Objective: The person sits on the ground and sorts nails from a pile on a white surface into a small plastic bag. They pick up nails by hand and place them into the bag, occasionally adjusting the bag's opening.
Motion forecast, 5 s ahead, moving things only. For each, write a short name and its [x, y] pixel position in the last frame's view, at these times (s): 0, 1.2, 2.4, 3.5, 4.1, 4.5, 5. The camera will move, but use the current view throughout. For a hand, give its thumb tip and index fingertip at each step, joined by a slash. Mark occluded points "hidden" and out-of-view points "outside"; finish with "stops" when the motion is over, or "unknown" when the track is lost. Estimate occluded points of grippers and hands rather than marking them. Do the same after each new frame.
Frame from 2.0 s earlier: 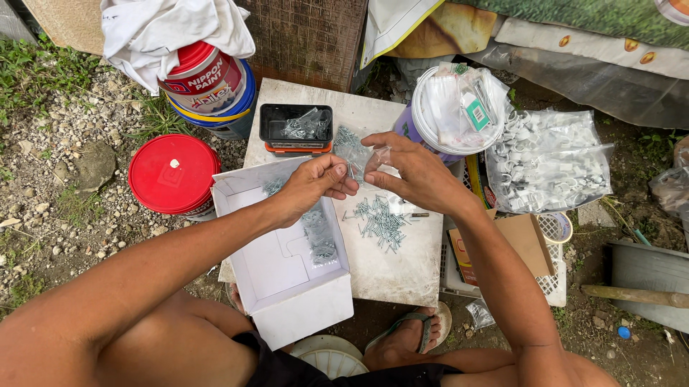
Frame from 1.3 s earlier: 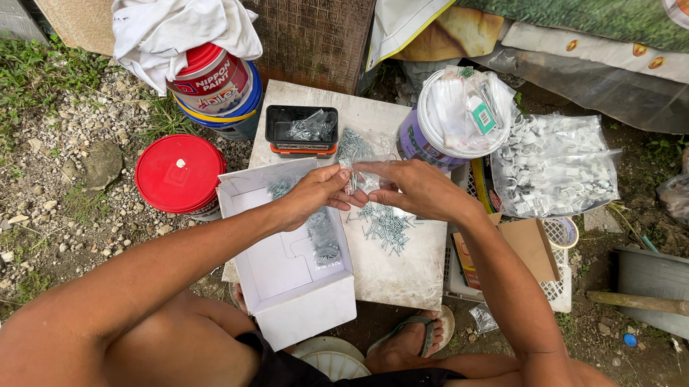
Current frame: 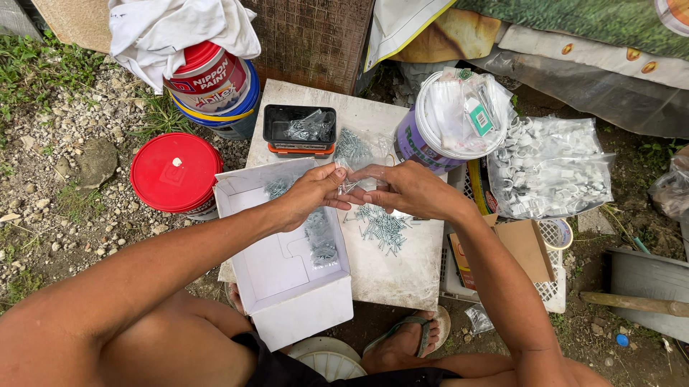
small clear plastic bag: [353, 183] [353, 180] [339, 172] [340, 173] [339, 174] [343, 173] [348, 173]
silver nail: hidden hidden hidden hidden [383, 171] [400, 156] [386, 158]
left hand: [346, 165]/[360, 178] [347, 174]/[360, 181] [341, 172]/[349, 175] [341, 177]/[350, 178] [340, 177]/[349, 179] [343, 177]/[351, 178] [348, 179]/[355, 179]
right hand: [366, 198]/[351, 180] [366, 199]/[357, 191] [379, 225]/[381, 207] [376, 217]/[374, 216] [389, 177]/[385, 169] [407, 154]/[412, 145] [388, 161]/[391, 153]

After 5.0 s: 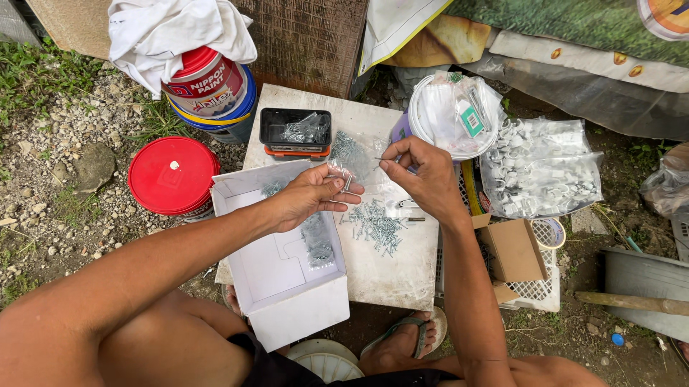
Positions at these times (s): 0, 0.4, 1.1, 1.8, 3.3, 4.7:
small clear plastic bag: [343, 174] [345, 177] [346, 179] [353, 192] [350, 194] [338, 196]
left hand: [343, 181]/[350, 181] [346, 181]/[354, 180] [347, 186]/[355, 180] [354, 200]/[363, 189] [356, 204]/[361, 196] [349, 216]/[352, 202]
right hand: [382, 162]/[385, 154] [390, 159]/[392, 151] [385, 168]/[387, 157] [365, 196]/[352, 188] [362, 198]/[354, 197] [367, 228]/[369, 207]

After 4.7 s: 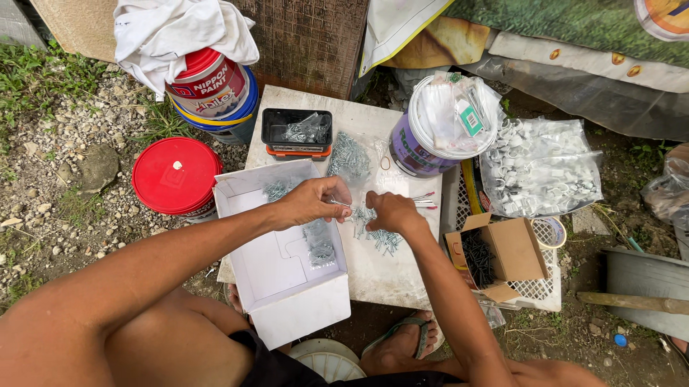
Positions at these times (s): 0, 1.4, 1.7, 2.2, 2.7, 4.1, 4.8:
left hand: [349, 215]/[352, 202] [356, 208]/[358, 194] [353, 201]/[353, 189] [351, 193]/[352, 181] [350, 195]/[352, 183] [348, 201]/[349, 188] [346, 204]/[347, 193]
right hand: [367, 228]/[369, 207] [372, 216]/[371, 215] [372, 219]/[370, 219] [365, 223]/[364, 208] [356, 219]/[358, 202] [363, 209]/[364, 206] [377, 189]/[379, 189]

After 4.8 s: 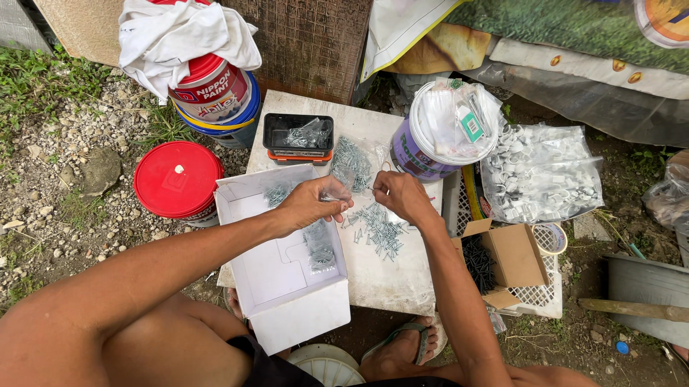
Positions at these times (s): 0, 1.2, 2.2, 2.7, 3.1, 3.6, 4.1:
small clear plastic bag: [336, 193] [340, 199] [344, 202] [343, 205] [344, 205] [346, 212] [344, 201]
silver nail: [371, 189] [354, 184] [354, 189] [354, 193] hidden hidden hidden
left hand: [347, 208]/[348, 198] [349, 216]/[352, 204] [351, 221]/[356, 211] [352, 222]/[356, 212] [351, 224]/[354, 215] [356, 234]/[362, 223] [357, 224]/[356, 211]
right hand: [378, 193]/[379, 193] [362, 185]/[363, 187] [365, 189]/[367, 191] [364, 193]/[367, 196] [354, 197]/[357, 197] [350, 207]/[351, 206] [354, 202]/[352, 201]

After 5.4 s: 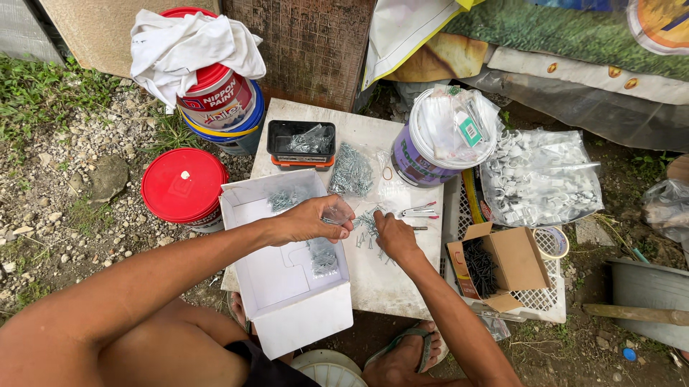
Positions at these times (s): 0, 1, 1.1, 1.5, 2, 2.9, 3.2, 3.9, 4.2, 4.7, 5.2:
small clear plastic bag: [337, 213] [335, 212] [337, 214] [337, 211] [344, 210] [350, 210] [351, 212] [352, 208] [360, 206] [361, 213] [356, 200]
silver nail: hidden hidden hidden hidden [384, 187] [361, 195] [362, 195] hidden hidden hidden hidden
left hand: [348, 238]/[351, 220] [346, 232]/[346, 215] [347, 234]/[349, 218] [347, 229]/[350, 215] [354, 228]/[357, 215] [363, 229]/[365, 220] [362, 233]/[366, 220] [363, 212]/[375, 207] [362, 227]/[376, 220] [363, 232]/[373, 216] [352, 202]/[352, 198]
right hand: [381, 241]/[380, 222] [380, 228]/[378, 224] [380, 230]/[377, 225] [385, 223]/[383, 220] [391, 191]/[389, 187] [373, 193]/[364, 195] [374, 193]/[367, 193] [360, 212]/[355, 184] [368, 205]/[375, 203] [366, 229]/[357, 214] [370, 210]/[361, 199]

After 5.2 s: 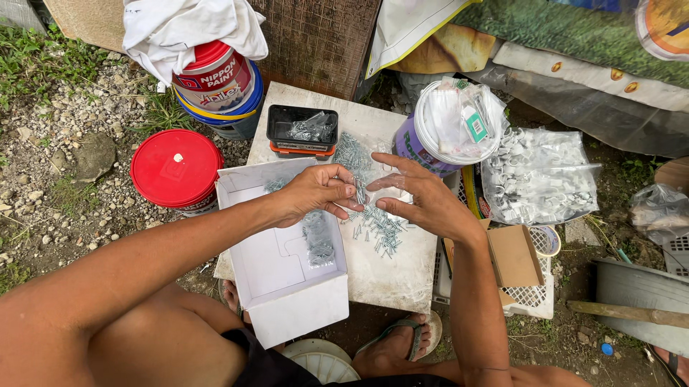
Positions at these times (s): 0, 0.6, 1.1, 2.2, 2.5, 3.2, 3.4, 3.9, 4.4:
small clear plastic bag: [361, 190] [362, 190] [355, 182] [354, 177] [354, 181] [350, 178] [349, 179] [355, 181] [356, 182]
left hand: [356, 192]/[355, 188] [358, 189]/[353, 184] [357, 181]/[353, 180] [355, 177]/[353, 177] [353, 181]/[351, 181] [353, 177]/[351, 177] [352, 178]/[351, 178] [353, 185]/[351, 183] [353, 184]/[350, 180]
right hand: [376, 201]/[367, 189] [372, 206]/[361, 183] [372, 200]/[362, 174] [366, 201]/[357, 167] [367, 200]/[364, 176] [363, 198]/[359, 175] [361, 199]/[358, 180] [360, 202]/[357, 184] [359, 202]/[350, 179]

